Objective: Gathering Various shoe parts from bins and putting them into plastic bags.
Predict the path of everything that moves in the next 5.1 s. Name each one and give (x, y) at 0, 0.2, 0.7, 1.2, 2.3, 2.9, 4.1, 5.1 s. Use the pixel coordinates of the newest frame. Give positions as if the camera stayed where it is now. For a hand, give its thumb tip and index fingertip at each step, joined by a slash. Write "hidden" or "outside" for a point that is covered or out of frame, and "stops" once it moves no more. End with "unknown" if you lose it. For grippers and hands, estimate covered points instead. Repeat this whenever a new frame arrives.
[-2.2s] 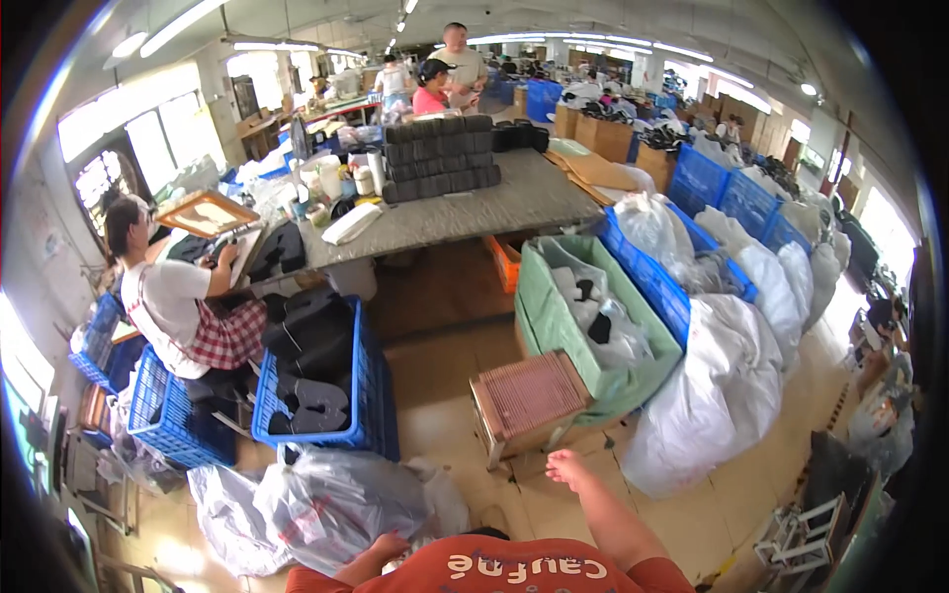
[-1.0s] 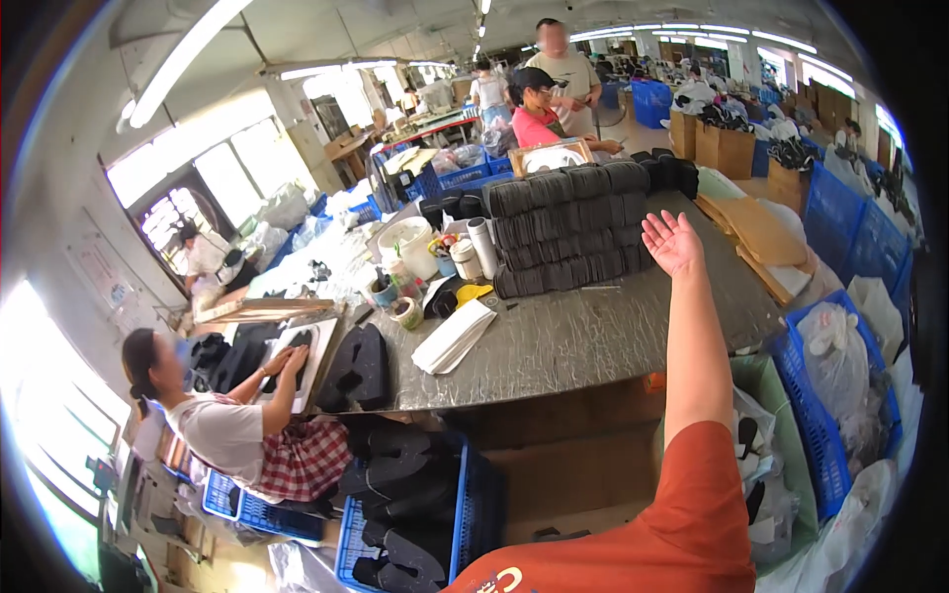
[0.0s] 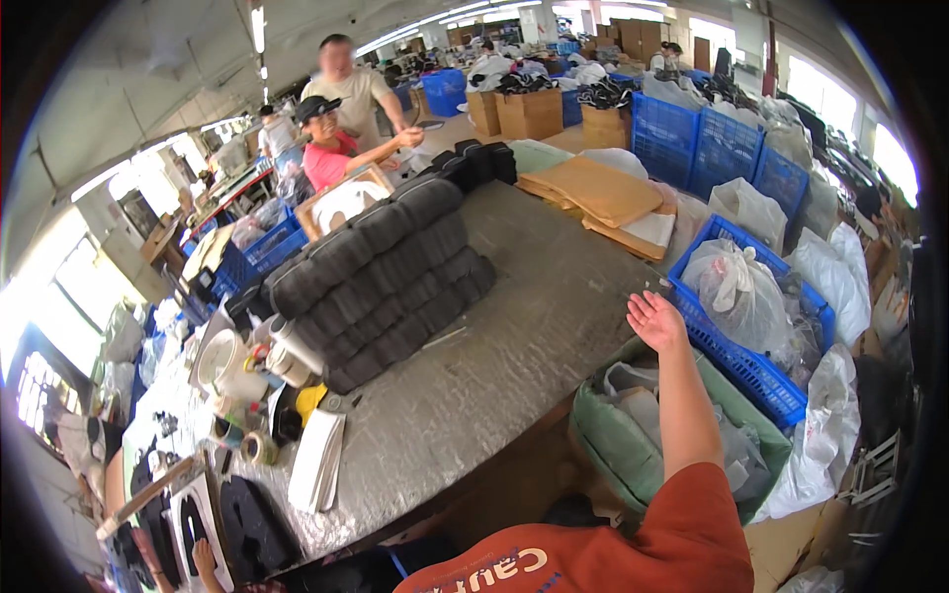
black shoe piece with grey stripe: hidden hidden (507, 258) (513, 272) (543, 328) stops
knotted plastic bag of dark parts: hidden hidden hidden hidden (796, 351) (843, 370) (650, 305) (666, 332)
clear plastic bag with small tan strips: hidden hidden hidden hidden hidden hidden (619, 276) (650, 276)
left hand: (418, 542)/(413, 535) (441, 504)/(434, 496) (513, 339)/(506, 344) (499, 282)/(488, 274) (525, 384)/(527, 367) (541, 403)/(537, 387) (641, 325)/(631, 323) (653, 343)/(660, 327)
right hand: (653, 295)/(644, 295) (662, 295)/(654, 295) (660, 338)/(653, 341) (733, 443)/(725, 445) (769, 348)/(777, 340) (839, 372)/(846, 356) (663, 303)/(660, 307) (671, 333)/(676, 319)

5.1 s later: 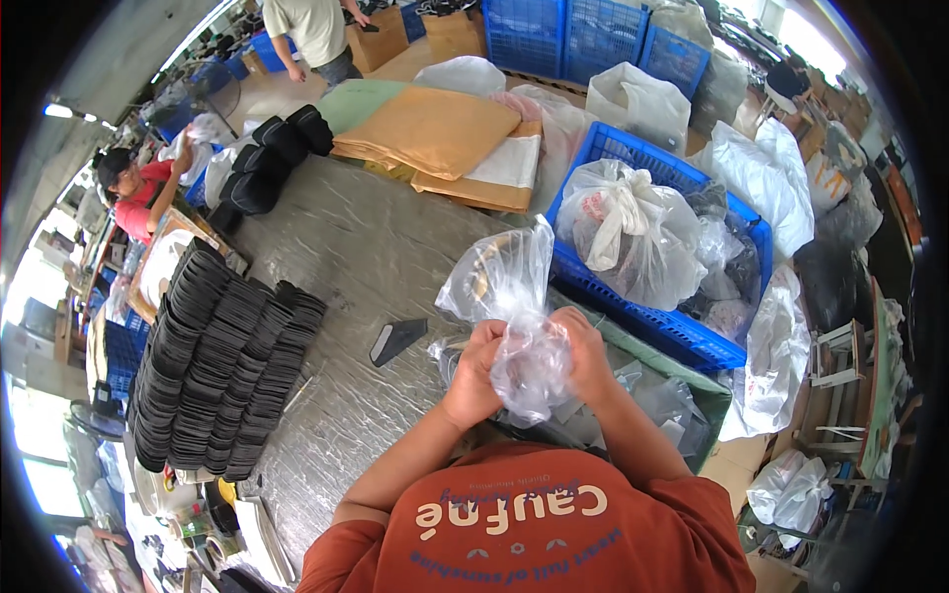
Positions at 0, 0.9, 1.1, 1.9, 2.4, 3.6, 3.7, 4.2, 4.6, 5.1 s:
knotted plastic bag of dark parts: (529, 371) (499, 386) (492, 387) (439, 377) (459, 381) (435, 344) (439, 360) (431, 371) (304, 461) (292, 462)
clear plastic bag with small tan strips: (498, 276) (474, 276) (443, 298) (394, 282) (447, 273) (394, 282) (394, 287) (505, 253) (463, 283) (435, 323)
left hand: (520, 369)/(525, 350) (496, 370)/(486, 333) (481, 366)/(469, 333) (424, 343)/(427, 322) (455, 366)/(461, 342) (394, 364)/(390, 355) (417, 356)/(415, 344) (390, 369)/(399, 372) (246, 461)/(247, 448) (403, 414)/(399, 393)
right hand: (541, 354)/(547, 332) (489, 347)/(495, 344) (480, 345)/(479, 335) (437, 349)/(448, 332) (488, 345)/(480, 313) (450, 314)/(428, 302) (451, 322)/(427, 305) (539, 237)/(532, 228) (489, 258)/(470, 233) (444, 337)/(443, 323)

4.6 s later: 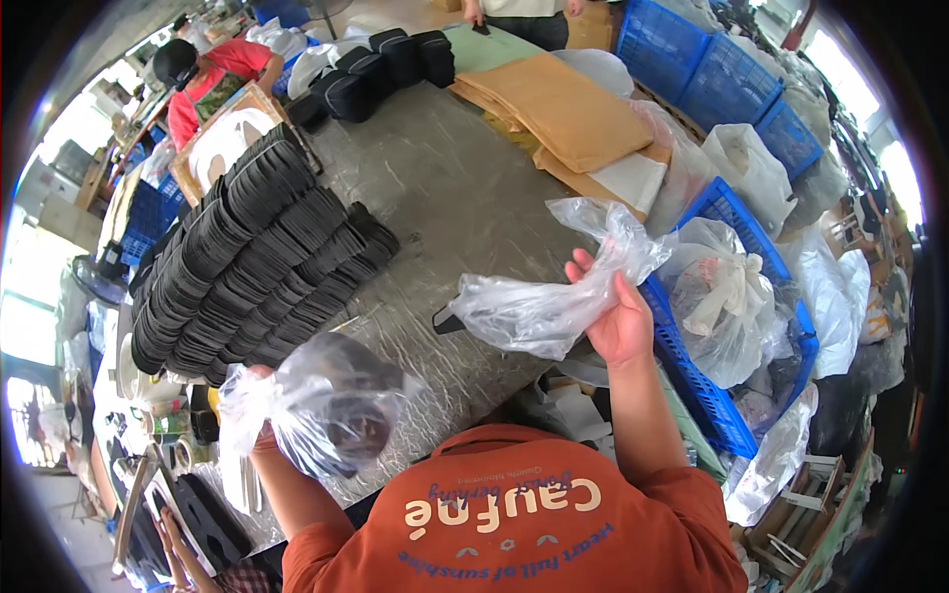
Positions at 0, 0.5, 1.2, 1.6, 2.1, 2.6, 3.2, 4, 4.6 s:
clear plastic bag with small tan strips: (571, 289) (515, 310) (531, 315) (533, 325) (479, 350) (481, 362) (533, 255) (493, 266) (493, 266)
small tan and grey strip: hidden hidden hidden hidden hidden hidden (437, 347) (485, 371) (472, 368)
left hand: (260, 387)/(265, 372) (455, 393)/(461, 373) (513, 382)/(522, 363) (532, 385)/(537, 371) (483, 289)/(536, 295) (519, 332)/(520, 331) (426, 352)/(426, 348) (470, 374)/(468, 362) (466, 375)/(466, 367)
right hand: (616, 282)/(601, 245) (522, 330)/(520, 312) (550, 365)/(554, 358) (542, 368)/(545, 361) (554, 364)/(560, 338) (558, 334)/(557, 324) (629, 265)/(634, 264) (479, 383)/(484, 372) (479, 376)/(482, 370)

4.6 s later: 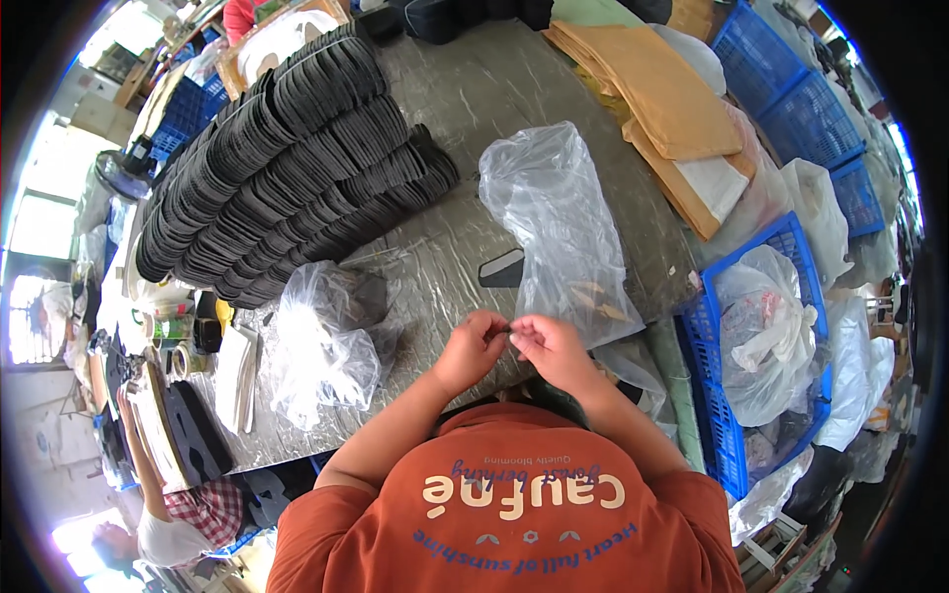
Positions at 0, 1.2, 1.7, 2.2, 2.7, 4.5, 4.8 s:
black shoe piece with grey stripe: (503, 270) (503, 270) (503, 270) (503, 270) (503, 270) (387, 458) (359, 493)
small tan and grey strip: (510, 332) (506, 348) (492, 347) (506, 356) (490, 352) hidden hidden
left hand: (501, 338)/(503, 329) (498, 342)/(500, 340) (489, 329)/(493, 333) (499, 329)/(504, 337) (489, 327)/(492, 340) (384, 485)/(392, 481) (363, 543)/(371, 538)
right hand: (517, 344)/(522, 338) (510, 347)/(508, 345) (540, 331)/(548, 310) (510, 339)/(515, 332) (498, 340)/(502, 340) (473, 419)/(476, 417) (344, 484)/(344, 484)

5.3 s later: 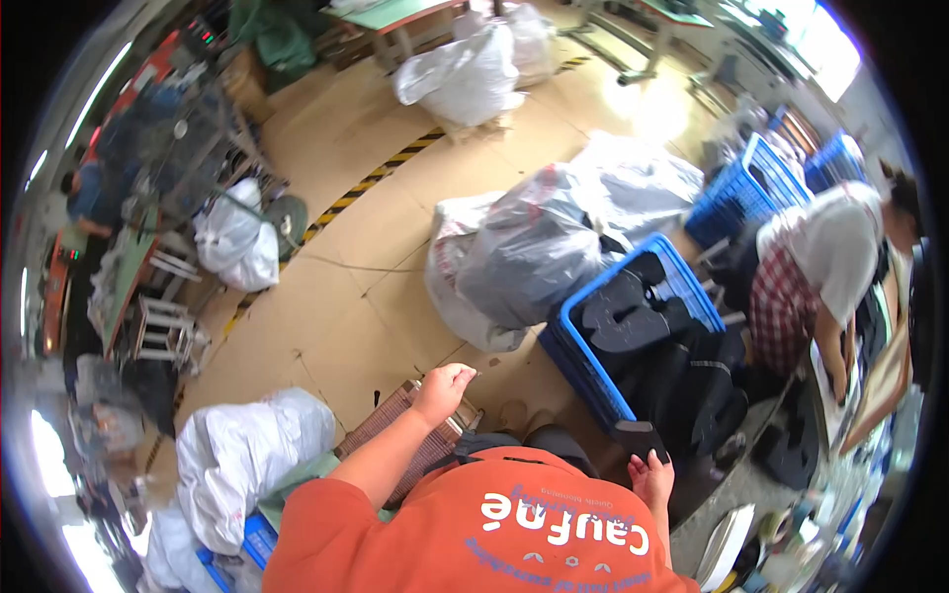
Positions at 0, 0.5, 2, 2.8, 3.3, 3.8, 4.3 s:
black shoe piece with grey stripe: (641, 440) (612, 275) (558, 161) (668, 214) (802, 131) (836, 175) (849, 173)
small tan and grey strip: (474, 372) (423, 363) hidden (525, 24) (623, 23) (716, 40) (743, 53)
left hand: (472, 374)/(472, 376) (414, 363)/(420, 371) (327, 149)/(325, 154) (522, 24)/(520, 27) (583, 31)/(578, 33) (715, 37)/(713, 39) (748, 53)/(746, 57)
right hand: (653, 451)/(653, 446) (623, 280)/(633, 257) (555, 153)/(571, 162) (662, 190)/(666, 194) (793, 115)/(797, 118) (830, 149)/(831, 153) (845, 153)/(847, 156)

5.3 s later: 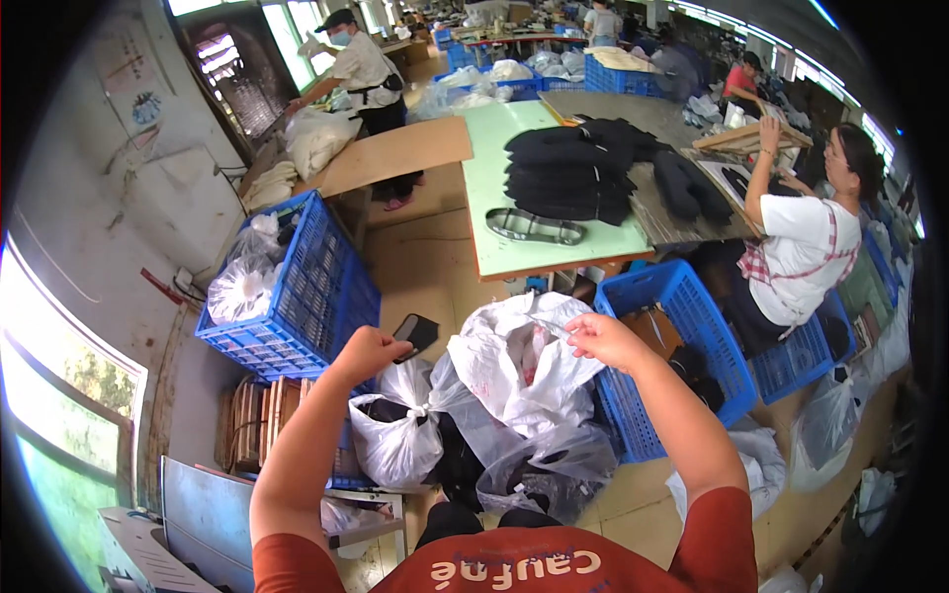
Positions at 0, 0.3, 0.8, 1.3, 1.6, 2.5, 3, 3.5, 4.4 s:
black shoe piece with grey stripe: (415, 335) (367, 278) (319, 217) (326, 199) (365, 195) (406, 167) stops
small tan and grey strip: hidden hidden hidden hidden hidden hidden (402, 195) (424, 247) (472, 273)
right hand: (568, 341)/(561, 336) (514, 323)/(515, 314) (491, 278)/(498, 256) (488, 272)/(497, 249) (499, 271)/(507, 256) (500, 281)/(506, 265) (500, 273)/(504, 258) (438, 251)/(436, 254) (511, 265)/(506, 273)

